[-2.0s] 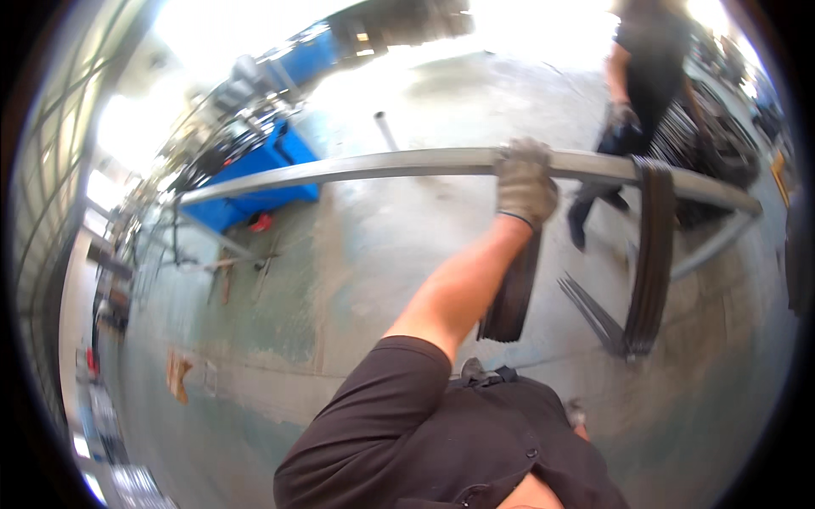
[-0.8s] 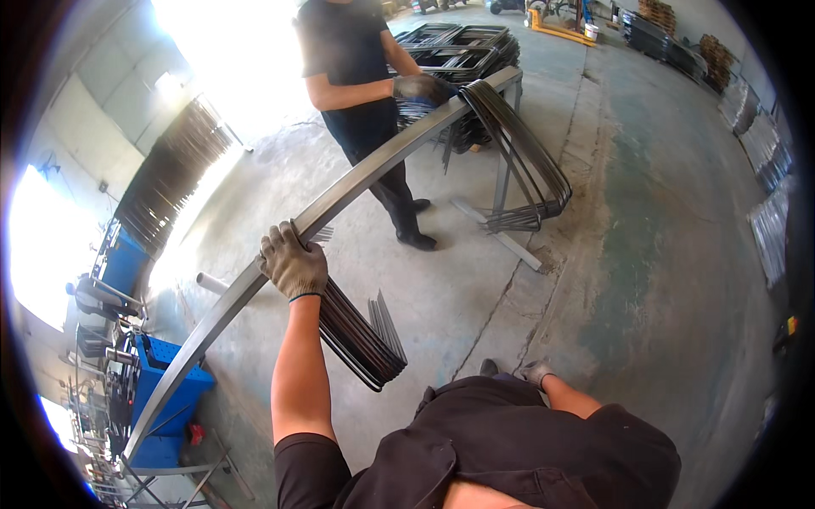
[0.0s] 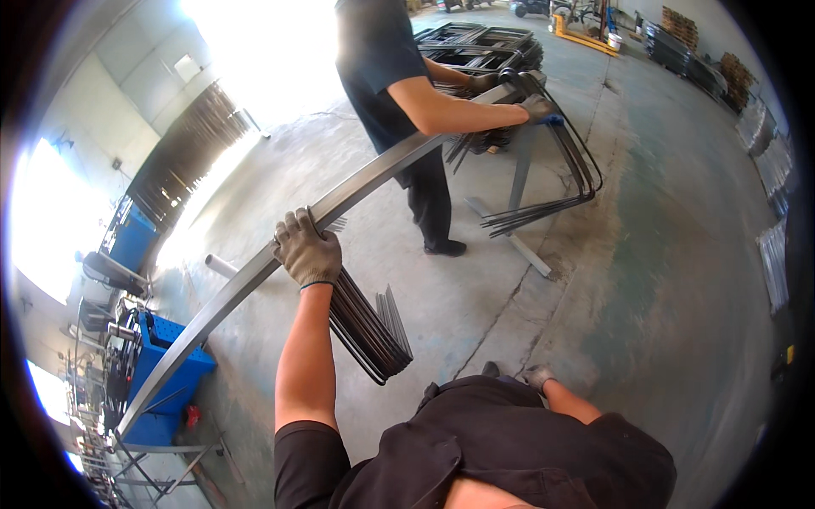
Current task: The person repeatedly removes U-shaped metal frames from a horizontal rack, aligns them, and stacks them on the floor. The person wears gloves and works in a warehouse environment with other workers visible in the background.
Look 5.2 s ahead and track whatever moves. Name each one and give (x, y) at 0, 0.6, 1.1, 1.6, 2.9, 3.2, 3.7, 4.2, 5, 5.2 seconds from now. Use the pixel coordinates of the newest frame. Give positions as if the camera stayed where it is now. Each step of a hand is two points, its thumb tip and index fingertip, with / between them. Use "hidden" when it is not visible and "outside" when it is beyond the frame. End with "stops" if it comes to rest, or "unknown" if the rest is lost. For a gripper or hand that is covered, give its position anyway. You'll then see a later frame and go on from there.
left hand: (319, 228)/(303, 211) (320, 232)/(301, 212) (322, 234)/(301, 212) (321, 251)/(296, 221) (541, 274)/(535, 275) (581, 309)/(575, 318) (586, 285)/(579, 292) (567, 256)/(563, 260) (568, 165)/(565, 171) (546, 147)/(544, 154)
right hand: (521, 374)/(524, 375) (522, 373)/(523, 375) (525, 381)/(528, 381) (538, 384)/(540, 388) (636, 273)/(637, 277) (640, 225)/(642, 228) (623, 224)/(621, 226) (643, 223)/(646, 229) (598, 153)/(597, 157) (590, 148)/(590, 152)

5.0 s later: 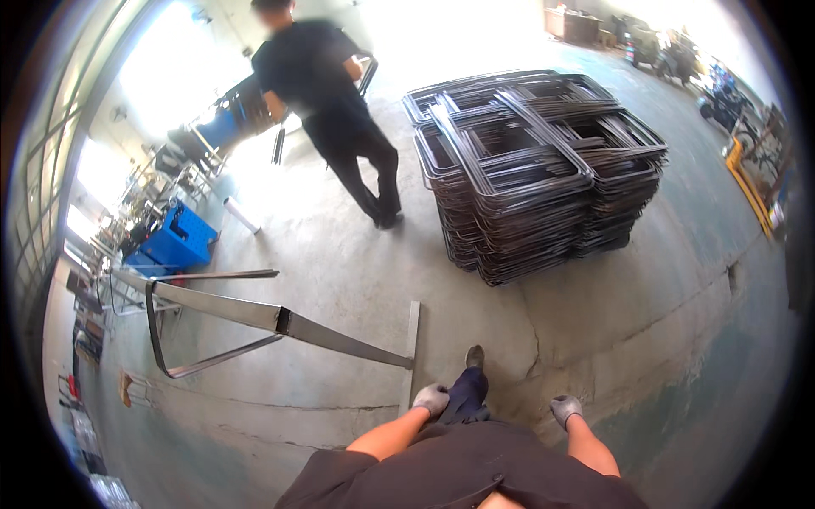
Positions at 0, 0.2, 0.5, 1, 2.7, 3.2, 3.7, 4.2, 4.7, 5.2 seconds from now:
left hand: (450, 392)/(449, 390) (461, 348)/(459, 349) (440, 312)/(441, 313) (446, 338)/(440, 343) (468, 292)/(463, 294) (470, 283)/(461, 288) (470, 284)/(461, 291) (467, 286)/(459, 292) (462, 286)/(456, 292) (460, 225)/(462, 234)
right hand: (554, 400)/(555, 401) (562, 382)/(560, 384) (566, 357)/(567, 358) (563, 290)/(562, 295) (569, 285)/(573, 289) (569, 277)/(569, 284) (570, 273)/(570, 280) (549, 175)/(550, 168) (538, 207)/(537, 198) (543, 212)/(541, 206)

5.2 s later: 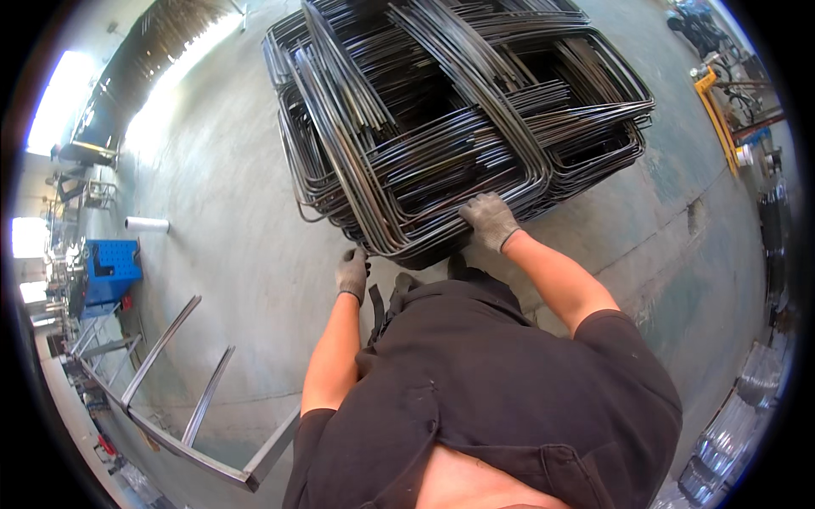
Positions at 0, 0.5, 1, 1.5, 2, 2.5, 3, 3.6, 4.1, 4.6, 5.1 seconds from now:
left hand: (361, 248)/(366, 252) (387, 219)/(368, 224) (387, 244)/(381, 252) (328, 308)/(330, 311) (308, 343)/(311, 342) (273, 313)/(278, 316) (228, 222)/(234, 225) (179, 217)/(185, 221) (155, 223)/(159, 223) (132, 269)/(136, 269) (125, 296)/(127, 293)
right hand: (470, 228)/(468, 216) (518, 171)/(535, 149) (526, 168)/(538, 146) (431, 166)/(443, 138) (292, 225)/(286, 202) (261, 180)/(263, 167) (216, 164)/(217, 156) (197, 144)/(201, 140) (135, 174)/(137, 173) (119, 216)/(122, 215) (101, 281)/(102, 281)

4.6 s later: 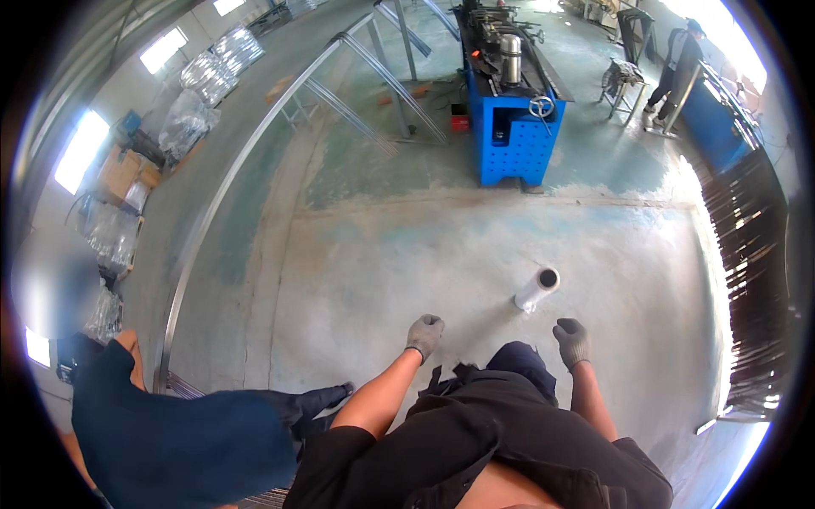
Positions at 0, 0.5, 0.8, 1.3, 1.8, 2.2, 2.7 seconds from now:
small bundle of U-shaped metal frames: (364, 60) (364, 60) (364, 60) (354, 45) (324, 61) (333, 86) (318, 89)
left hand: (441, 322)/(441, 325) (407, 262)/(411, 269) (385, 228)/(388, 231) (345, 201)/(344, 204) (349, 125)/(352, 133) (355, 88)/(350, 98) (365, 99)/(358, 106)
right hand: (557, 328)/(558, 323) (464, 173)/(467, 169) (396, 92)/(397, 84) (355, 49)/(363, 41) (338, 80)/(338, 85) (386, 132)/(381, 133) (300, 91)/(298, 107)

